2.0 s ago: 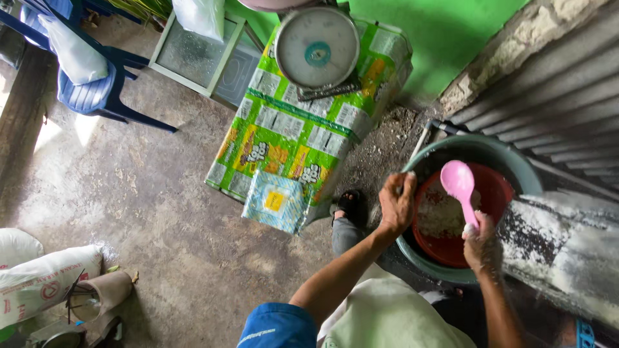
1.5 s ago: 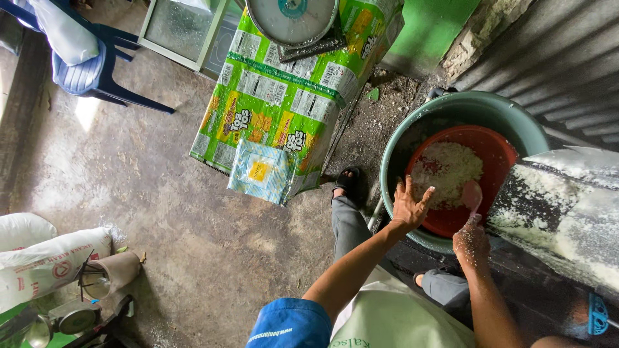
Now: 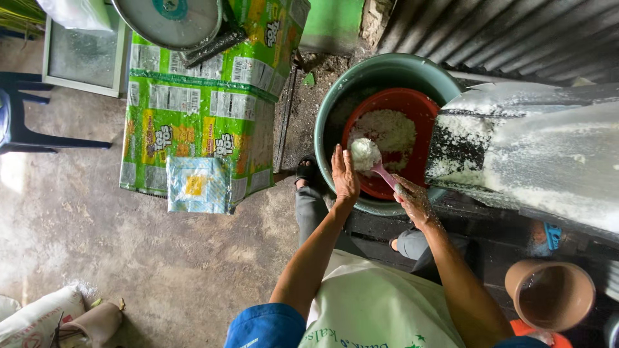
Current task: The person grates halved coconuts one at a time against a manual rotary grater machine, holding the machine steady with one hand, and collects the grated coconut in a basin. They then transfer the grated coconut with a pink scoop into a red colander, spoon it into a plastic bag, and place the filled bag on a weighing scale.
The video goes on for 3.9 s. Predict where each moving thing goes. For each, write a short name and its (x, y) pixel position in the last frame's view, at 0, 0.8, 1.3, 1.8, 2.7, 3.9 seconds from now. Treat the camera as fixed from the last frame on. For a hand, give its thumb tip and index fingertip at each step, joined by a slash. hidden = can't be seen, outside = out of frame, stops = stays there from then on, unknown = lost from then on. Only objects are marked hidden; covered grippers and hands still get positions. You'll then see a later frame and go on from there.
pink plastic scoop: (372, 162) outside outside outside (395, 148) (368, 164)
left hand: (348, 149)/(339, 140) outside unknown
right hand: (394, 183)/(389, 173) (336, 18)/outside outside outside (405, 167)/(405, 166) (369, 169)/(370, 165)

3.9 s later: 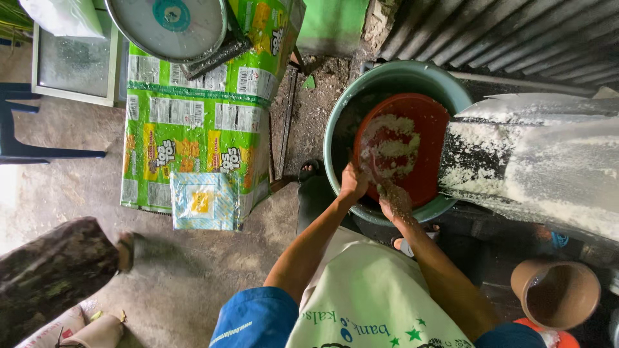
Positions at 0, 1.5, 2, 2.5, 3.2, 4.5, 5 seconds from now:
pink plastic scoop: (375, 174) hidden (387, 61) (416, 136) (409, 72) hidden outside
pink colander of grated coconut: outside outside outside outside outside outside (70, 24)
left hand: (369, 164)/(366, 149) outside (204, 190)/(197, 179) (104, 97)/(78, 80) outside unknown

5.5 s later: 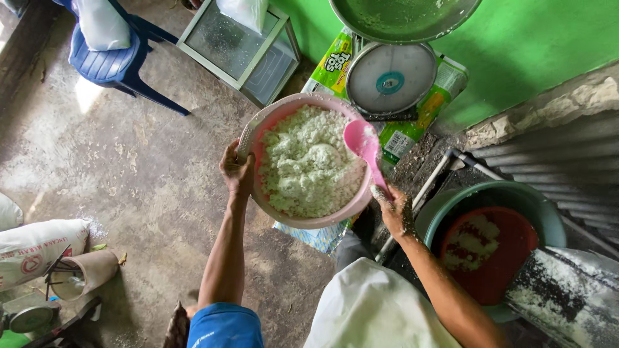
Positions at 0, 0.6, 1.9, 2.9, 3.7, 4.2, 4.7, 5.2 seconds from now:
pink plastic scoop: (367, 150) (371, 181) (453, 304) (518, 315) hidden hidden hidden outside
translucent plastic chute cover sheet: (595, 295) (595, 295) (595, 295) outside outside outside outside outside
left hand: (250, 151)/(240, 137) (221, 182)/(217, 177) (498, 309)/(495, 293) (525, 327)/(505, 315) (515, 319)/(501, 309) (514, 321)/(502, 312) stops
right hand: (375, 189)/(373, 185) (381, 220)/(378, 219) (436, 321)/(442, 318) (478, 313)/(497, 321) (464, 281)/(458, 281) (546, 322)/(537, 320) (472, 286)/(470, 288) (559, 312)/(556, 315)

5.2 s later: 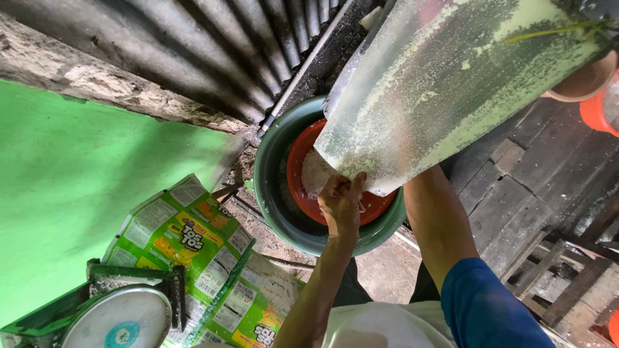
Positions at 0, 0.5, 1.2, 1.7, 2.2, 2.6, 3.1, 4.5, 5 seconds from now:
pink plastic scoop: (430, 12) (354, 172) (339, 169) (348, 174) stops
clear plastic bag: hidden hidden hidden hidden (285, 329) (281, 323) (286, 321) (343, 254) (355, 277)
translucent plastic chute cover sheet: (440, 89) (427, 84) stops
left hand: (361, 177)/(356, 185) (348, 190)/(336, 180) (281, 306)/(281, 299) outside/(294, 341) (301, 327)/(289, 340) (296, 326)/(293, 328) (291, 332)/(296, 333) (342, 252)/(337, 244) (352, 269)/(346, 249)
right hand: (376, 82)/(383, 80) (346, 202)/(346, 199) (351, 186)/(345, 171) (284, 294)/(281, 293) (281, 329)/(278, 318) (286, 318)/(278, 319) (288, 311)/(286, 308) (366, 327)/(356, 305) (373, 253)/(367, 240)

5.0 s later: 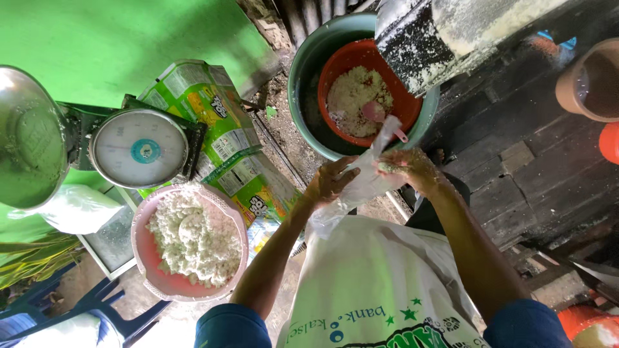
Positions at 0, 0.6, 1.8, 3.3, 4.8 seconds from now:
pink plastic scoop: (378, 115) (378, 115) (378, 115) (346, 116) (367, 121)
clear plastic bag: (356, 184) (354, 192) (350, 174) (359, 161) (366, 108)
left hand: (358, 171)/(357, 157) (350, 197)/(351, 198) (325, 159)/(320, 153) (342, 136)/(321, 118) (354, 101)/(344, 87)
right hand: (379, 167)/(375, 162) (357, 199)/(362, 195) (379, 176)/(368, 161) (355, 129)/(357, 122) (381, 142)/(375, 124)

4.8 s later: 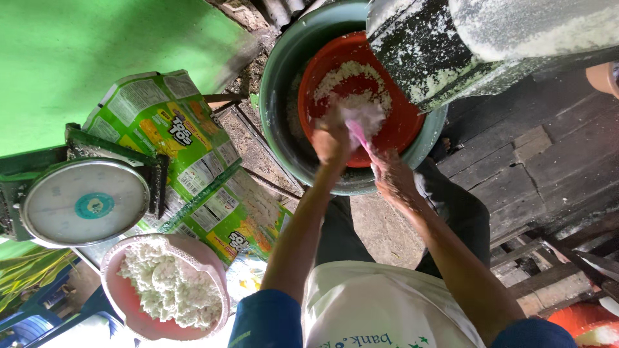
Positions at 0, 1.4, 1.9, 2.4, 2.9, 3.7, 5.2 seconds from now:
pink plastic scoop: (359, 133) (344, 132) (351, 139) (371, 133) (388, 101) (338, 128) (367, 139)
clear plastic bag: (358, 116) (324, 110) (331, 107) (340, 107) (327, 91) (316, 90) (340, 103)
left hand: (342, 108)/(330, 89) (311, 97)/(298, 95) (314, 97)/(299, 69) (355, 100)/(331, 79) (296, 58)/(303, 73) (288, 62)/(279, 53) (331, 93)/(322, 69)
right hand: (376, 158)/(369, 136) (362, 146)/(358, 136) (375, 149)/(369, 141) (387, 156)/(381, 138) (402, 137)/(406, 117) (371, 133)/(358, 121) (404, 160)/(398, 146)

